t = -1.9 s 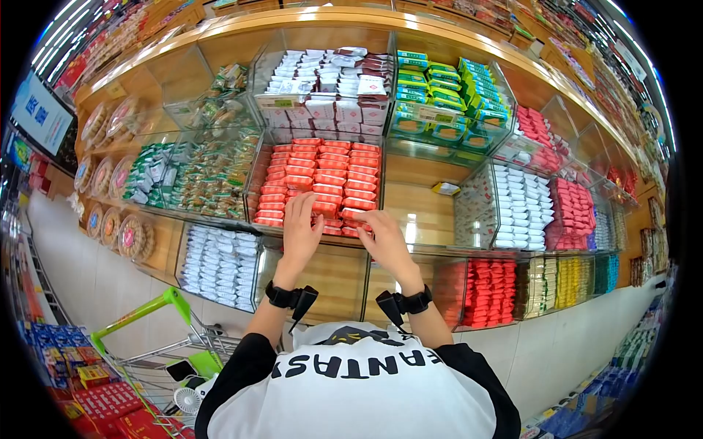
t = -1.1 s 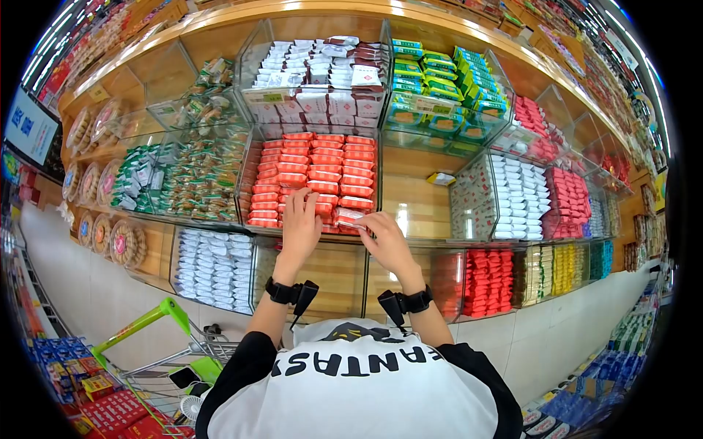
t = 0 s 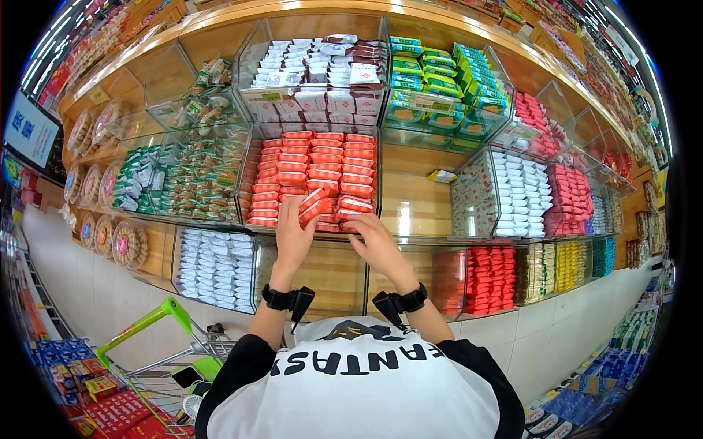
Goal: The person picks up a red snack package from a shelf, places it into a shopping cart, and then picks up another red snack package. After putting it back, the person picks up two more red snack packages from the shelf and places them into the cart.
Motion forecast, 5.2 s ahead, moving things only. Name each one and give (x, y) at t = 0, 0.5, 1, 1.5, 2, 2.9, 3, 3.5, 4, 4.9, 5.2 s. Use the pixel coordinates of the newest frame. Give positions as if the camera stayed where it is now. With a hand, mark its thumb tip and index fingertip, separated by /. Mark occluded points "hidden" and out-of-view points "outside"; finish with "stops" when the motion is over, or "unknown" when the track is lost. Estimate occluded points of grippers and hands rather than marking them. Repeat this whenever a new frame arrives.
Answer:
bunch of red snack packages: (314, 206) (320, 221) (329, 247) (318, 268) (281, 298) (248, 371) (244, 376) (244, 407) (275, 431) (287, 424) outside
left hand: (317, 213)/(305, 195) (321, 229)/(310, 208) (331, 257)/(322, 238) (321, 282)/(308, 265) (284, 315)/(264, 304) (244, 394)/(223, 396) (240, 402)/(219, 403) outside/(223, 438) outside outside outside
right hand: (353, 234)/(350, 224) (352, 238)/(349, 217) (347, 253)/(347, 227) (331, 280)/(331, 255) (290, 313)/(277, 291) (241, 389)/(220, 381) (236, 394)/(213, 388) (235, 437)/(213, 432) outside outside/(260, 438) outside

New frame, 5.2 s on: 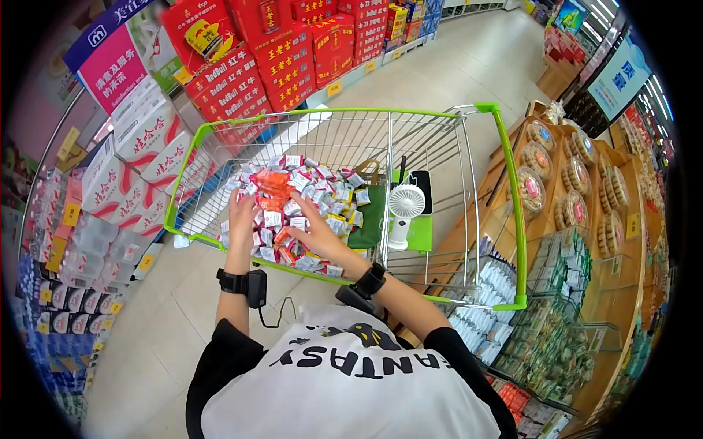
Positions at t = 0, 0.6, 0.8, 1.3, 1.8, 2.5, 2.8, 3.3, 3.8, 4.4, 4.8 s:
left hand: (253, 195)/(246, 186) (323, 208)/(330, 206) (366, 228)/(375, 223) (428, 290)/(437, 288) (410, 346)/(418, 345) (380, 346)/(390, 349) (387, 349)/(395, 351) (380, 342)/(387, 345) (359, 310)/(364, 312) (359, 307)/(364, 310) (378, 317)/(382, 319)
right hand: (291, 227)/(296, 197) (311, 280)/(302, 271) (325, 279)/(318, 271) (368, 303)/(362, 294) (376, 349)/(371, 334) (424, 378)/(424, 364) (505, 430)/(510, 419) (412, 408)/(415, 404) (372, 412)/(369, 413) (364, 413)/(376, 409) outside

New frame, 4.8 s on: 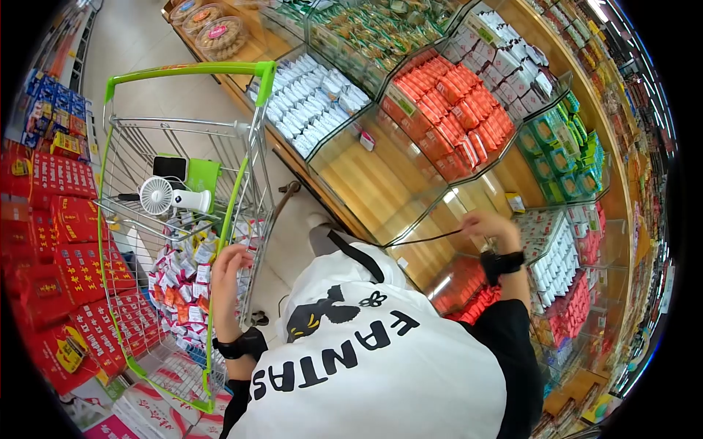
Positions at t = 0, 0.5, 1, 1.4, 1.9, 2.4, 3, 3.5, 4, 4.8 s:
left hand: (237, 252)/(244, 246) (244, 241)/(252, 235) (253, 230)/(261, 226) (282, 217)/(290, 212) (344, 202)/(350, 202) (356, 212)/(360, 211) (396, 257)/(405, 264) (423, 270)/(428, 281) (413, 222)/(417, 226) (329, 191)/(338, 185)
right hand: (464, 231)/(461, 227) (576, 184)/(572, 177) (638, 256)/(640, 251) (647, 321)/(651, 319) (608, 365)/(610, 365) (590, 335)/(592, 328) (614, 374)/(606, 390) (626, 354)/(627, 357) (629, 307)/(632, 300) (491, 136)/(494, 129)

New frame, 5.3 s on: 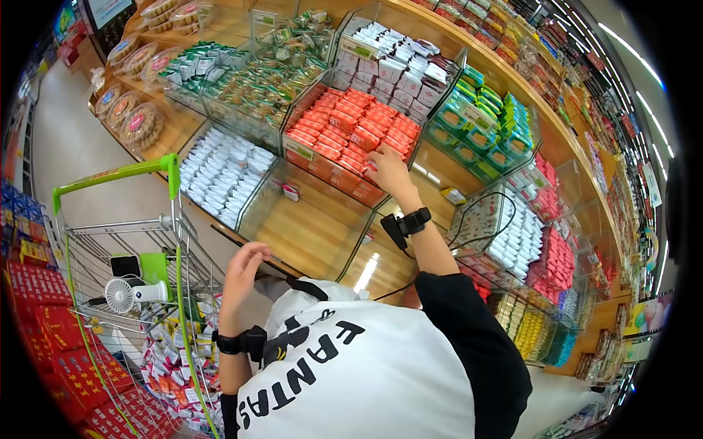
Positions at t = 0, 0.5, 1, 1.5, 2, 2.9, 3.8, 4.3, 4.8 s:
bunch of red snack packages: (376, 167) (376, 164) (374, 150) (245, 221) (205, 274) (207, 369) (203, 392) (178, 398) (193, 389)
left hand: (260, 251)/(267, 245) (259, 248)/(267, 242) (252, 251)/(259, 244) (236, 253)/(219, 221) (197, 298)/(173, 273) (190, 397)/(181, 393) (195, 418)/(196, 417) (176, 420)/(175, 420) (184, 416)/(182, 415)
right hand: (371, 170)/(371, 156) (375, 171)/(373, 156) (365, 152)/(371, 130) (243, 235)/(233, 191) (204, 291)/(178, 251) (198, 379)/(183, 372) (184, 403)/(185, 396) (167, 405)/(166, 403) (178, 396)/(179, 396)

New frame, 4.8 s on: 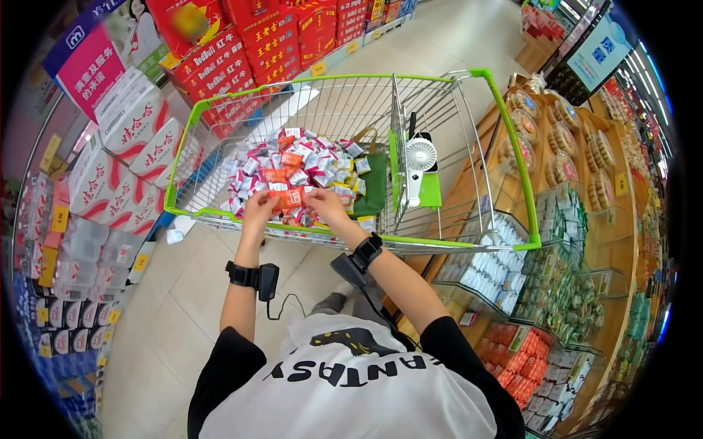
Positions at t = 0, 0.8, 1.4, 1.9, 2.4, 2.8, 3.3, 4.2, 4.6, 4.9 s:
bunch of red snack packages: (290, 199) (287, 203) (276, 175) stops
left hand: (278, 194)/(275, 188) (275, 204)/(276, 190) (263, 194)/(256, 177) (302, 186)/(303, 179) (358, 175)/(357, 173) (362, 203)/(360, 202) (368, 221)/(365, 220) (374, 209)/(372, 212) (319, 173)/(306, 182) (285, 175)/(283, 180)
right hand: (304, 196)/(303, 196) (305, 207)/(303, 204) (298, 212)/(300, 189) (355, 224)/(361, 222) (372, 223)/(382, 231) (375, 226)/(385, 235) (378, 226)/(386, 236) (378, 225)/(385, 236) stops

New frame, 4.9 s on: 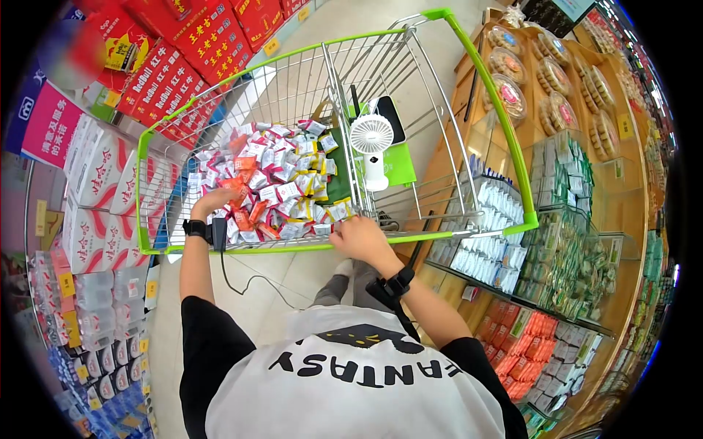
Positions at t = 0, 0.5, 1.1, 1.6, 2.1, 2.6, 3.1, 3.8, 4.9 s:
stack of red snack packages: hidden hidden hidden (512, 391) (512, 391) (512, 391) (512, 391) (512, 387) (526, 393)
left hand: (237, 191)/(238, 194) (212, 187)/(216, 178) (254, 241)/(258, 227) (410, 278)/(420, 269) (493, 353)/(496, 351) (491, 369)/(493, 368) (488, 366)/(490, 366) (483, 371)/(485, 370) (508, 391)/(534, 371)
right hand: (332, 233)/(348, 235) (335, 228)/(348, 231) (361, 263)/(368, 256) (515, 312)/(517, 307) (536, 381)/(535, 379) (522, 404)/(523, 403) (507, 391)/(514, 393) (505, 386)/(516, 391) (515, 394)/(541, 383)

